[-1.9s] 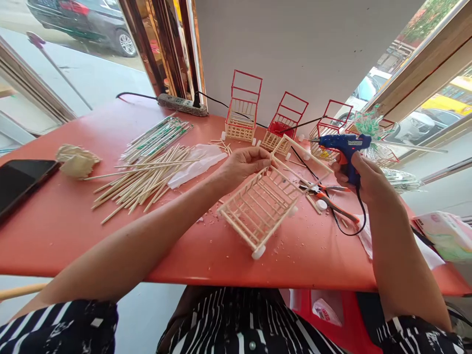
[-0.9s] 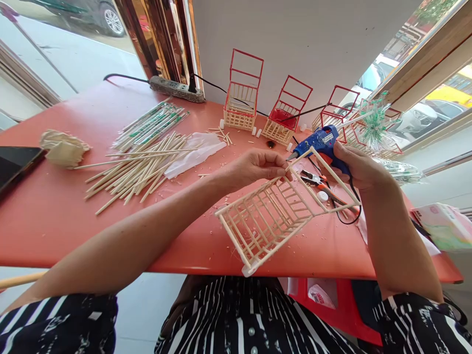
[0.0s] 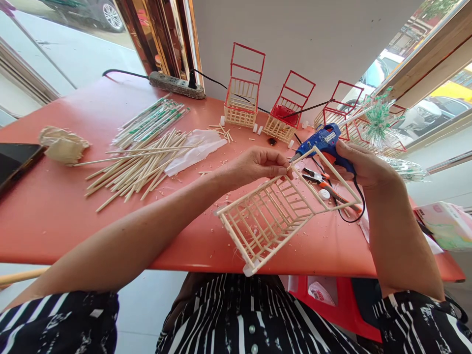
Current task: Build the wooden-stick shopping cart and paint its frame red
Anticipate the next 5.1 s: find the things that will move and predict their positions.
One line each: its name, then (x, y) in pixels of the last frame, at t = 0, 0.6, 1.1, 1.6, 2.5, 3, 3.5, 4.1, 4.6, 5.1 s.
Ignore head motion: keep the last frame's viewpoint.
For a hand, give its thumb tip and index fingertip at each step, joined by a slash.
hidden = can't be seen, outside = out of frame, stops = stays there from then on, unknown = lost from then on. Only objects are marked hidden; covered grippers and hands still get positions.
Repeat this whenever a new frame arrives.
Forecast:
unpainted wooden-stick shopping cart: (268, 214) (267, 214) (267, 214) (268, 213) (268, 213) (268, 212) (274, 204) stops
blue hot glue gun: (325, 139) (331, 141) (336, 143) (336, 145) (340, 148) hidden hidden (358, 163) (360, 166) (366, 162)
left hand: (298, 173)/(288, 175) (298, 171)/(287, 175) (297, 170)/(285, 172) (298, 171)/(287, 173) (297, 169)/(286, 172) (296, 167)/(287, 169) (296, 161)/(285, 162) stops
right hand: (334, 141)/(330, 163) (340, 145)/(333, 166) (343, 147)/(338, 168) (341, 149)/(334, 166) (346, 152)/(335, 173) unknown

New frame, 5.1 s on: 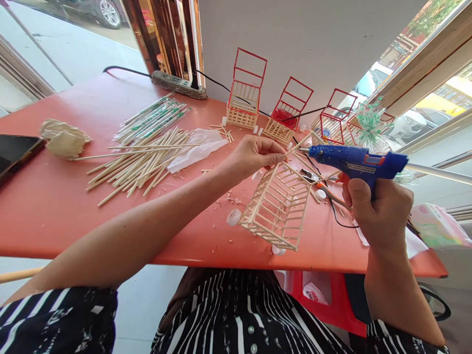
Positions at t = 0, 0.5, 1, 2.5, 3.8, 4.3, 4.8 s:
unpainted wooden-stick shopping cart: (277, 200) (277, 200) (276, 191) (274, 191) (270, 195) (269, 196) (265, 193)
blue hot glue gun: (360, 163) (355, 163) hidden (366, 189) hidden (348, 173) (353, 175)
left hand: (295, 159)/(286, 160) (293, 159)/(286, 160) (291, 151)/(280, 153) (280, 153)/(275, 153) (282, 156)/(277, 157) (285, 157)/(277, 158) (283, 154)/(275, 156)

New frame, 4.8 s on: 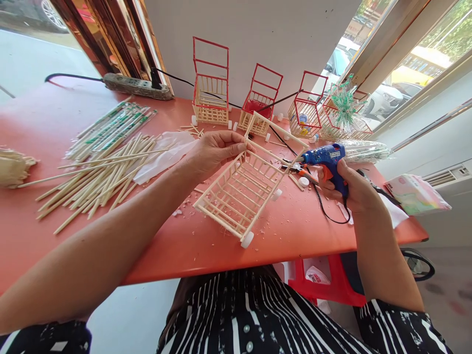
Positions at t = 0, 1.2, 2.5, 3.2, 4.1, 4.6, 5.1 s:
unpainted wooden-stick shopping cart: (243, 189) (233, 181) (232, 181) (232, 181) (248, 170) (256, 173) (252, 171)
blue hot glue gun: (328, 156) (320, 153) (317, 155) (315, 154) (328, 146) (326, 145) (359, 141)
left hand: (254, 145)/(247, 148) (243, 139)/(238, 146) (243, 137)/(236, 144) (244, 137)/(237, 144) (239, 133)/(234, 136) (244, 139)/(238, 141) (241, 137)/(234, 140)
right hand: (340, 156)/(321, 176) (321, 156)/(305, 175) (323, 158)/(310, 178) (319, 158)/(306, 177) (322, 156)/(309, 171) (319, 155)/(314, 170) (344, 163)/(348, 147)

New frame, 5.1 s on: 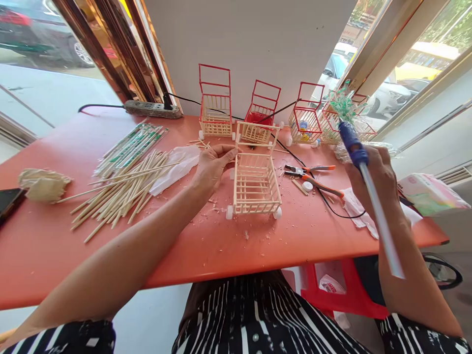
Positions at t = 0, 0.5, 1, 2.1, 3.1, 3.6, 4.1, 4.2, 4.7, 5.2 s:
blue hot glue gun: (353, 146) (331, 173) stops
left hand: (243, 148)/(237, 151) (240, 146)/(234, 149) (241, 146)/(235, 149) (243, 150)/(241, 156) (242, 153)/(241, 152) (231, 136)/(232, 142) (221, 117)/(222, 122) (223, 116)/(223, 122) (222, 107)/(224, 103) (279, 116)/(274, 107)
right hand: (345, 166)/(348, 150) (333, 182)/(333, 173) (339, 179)/(342, 170) (273, 159)/(271, 165) (281, 153)/(270, 150) (283, 152)/(270, 152) (283, 151)/(270, 146) (283, 151)/(269, 147) (277, 152)/(266, 162) (276, 153)/(269, 164)

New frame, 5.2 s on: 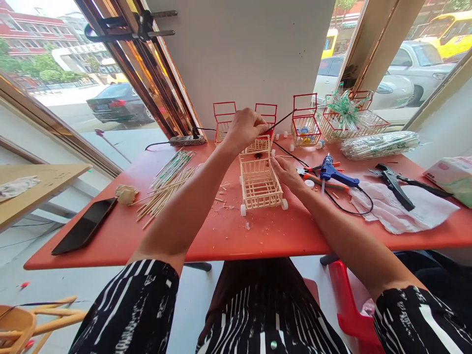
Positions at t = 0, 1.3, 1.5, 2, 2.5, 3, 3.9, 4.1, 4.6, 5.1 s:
left hand: (269, 126)/(265, 120) (268, 141)/(269, 139) (266, 142)/(268, 141) (259, 120)/(258, 121) (231, 140)/(232, 136) (237, 143)/(239, 134) (239, 142)/(241, 137) (239, 143)/(241, 137) (239, 143)/(242, 136) (231, 138)/(235, 136)
right hand: (269, 156)/(269, 168) (268, 158)/(267, 165) (268, 159)/(267, 165) (271, 156)/(269, 162) (288, 134)/(280, 135) (270, 131)/(265, 132) (263, 129)/(264, 143) (263, 129)/(262, 142) (264, 128)/(262, 144) (278, 125)/(269, 136)

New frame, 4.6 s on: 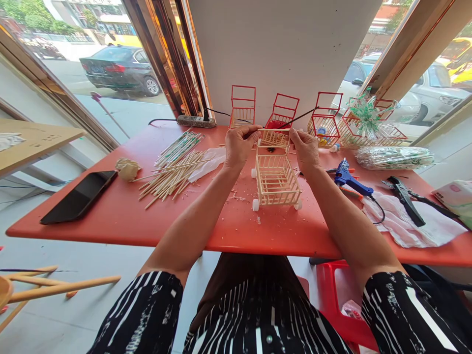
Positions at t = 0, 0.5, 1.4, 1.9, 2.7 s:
left hand: (259, 133)/(263, 127) (252, 127)/(257, 126) (251, 151)/(256, 149) (249, 151)/(255, 150) (245, 145)/(251, 145)
right hand: (289, 122)/(282, 139) (303, 122)/(289, 132) (304, 126)/(296, 143) (308, 123)/(306, 147) (311, 125)/(303, 140)

